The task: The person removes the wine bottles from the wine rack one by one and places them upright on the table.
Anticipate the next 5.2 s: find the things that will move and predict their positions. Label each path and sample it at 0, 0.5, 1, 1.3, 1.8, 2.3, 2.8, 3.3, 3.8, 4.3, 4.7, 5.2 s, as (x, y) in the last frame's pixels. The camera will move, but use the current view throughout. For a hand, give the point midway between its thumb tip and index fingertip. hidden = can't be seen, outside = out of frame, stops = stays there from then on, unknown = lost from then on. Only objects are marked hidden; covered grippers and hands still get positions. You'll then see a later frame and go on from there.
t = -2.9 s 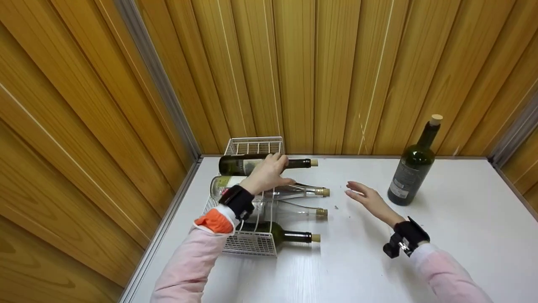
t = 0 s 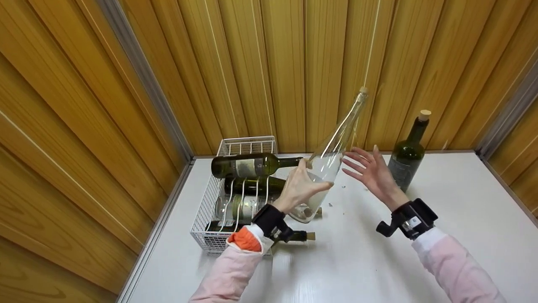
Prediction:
tall clear glass bottle: (326, 164) (335, 171) (344, 184) (351, 189) (360, 190) (392, 186) (423, 179) (439, 172) (439, 166) (435, 162) stops
left hand: (326, 177) (341, 188) (352, 204) (358, 210) (365, 211) (357, 205) (354, 210) (352, 218) (351, 223) stops
right hand: (368, 151) (373, 146) (357, 130) (354, 145) (359, 148) (389, 144) (430, 140) (450, 134) (455, 132) (453, 129) stops

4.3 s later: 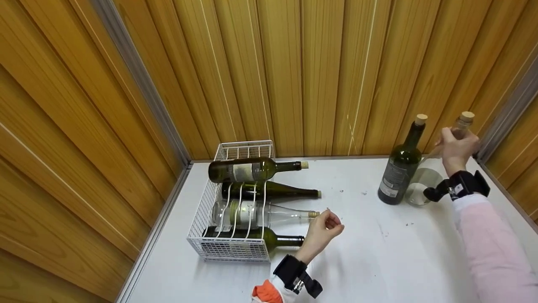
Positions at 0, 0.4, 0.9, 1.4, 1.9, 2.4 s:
left hand: (346, 228) (346, 229) (348, 231) (348, 231) (349, 227) (329, 191)
right hand: (449, 133) (449, 134) (447, 134) (476, 110) (395, 137) (344, 187)

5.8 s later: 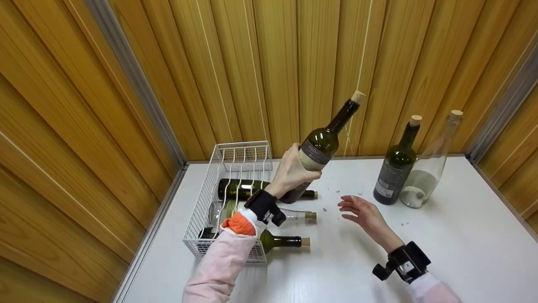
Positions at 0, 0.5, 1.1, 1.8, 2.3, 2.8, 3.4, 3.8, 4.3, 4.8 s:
dark olive wine bottle with beige label: (319, 149) (328, 166) (325, 184) (328, 198) (334, 202) (339, 206) (352, 206) (379, 209) (425, 204) (439, 199)
left hand: (317, 165) (333, 178) (334, 195) (337, 207) (344, 212) (349, 217) (356, 213) (342, 205) (336, 206) (336, 208)
right hand: (351, 201) (362, 198) (368, 195) (364, 159) (346, 151) (334, 162) (347, 164) (379, 167) (431, 164) (451, 163)

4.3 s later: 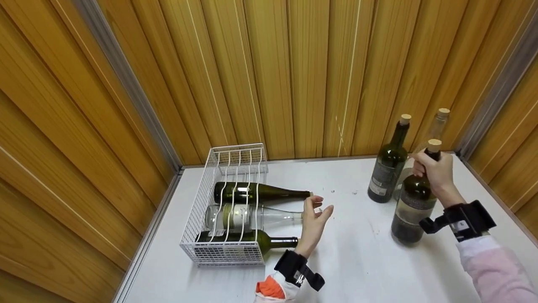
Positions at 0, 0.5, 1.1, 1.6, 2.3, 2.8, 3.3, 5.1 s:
dark olive wine bottle with beige label: (416, 200) (429, 195) (432, 194) stops
left hand: (331, 205) (331, 208) (334, 209) (333, 209) (334, 207) (333, 202) (322, 184) unknown
right hand: (421, 161) (440, 160) (445, 160) (444, 158) (460, 145) (439, 141) (356, 177) unknown

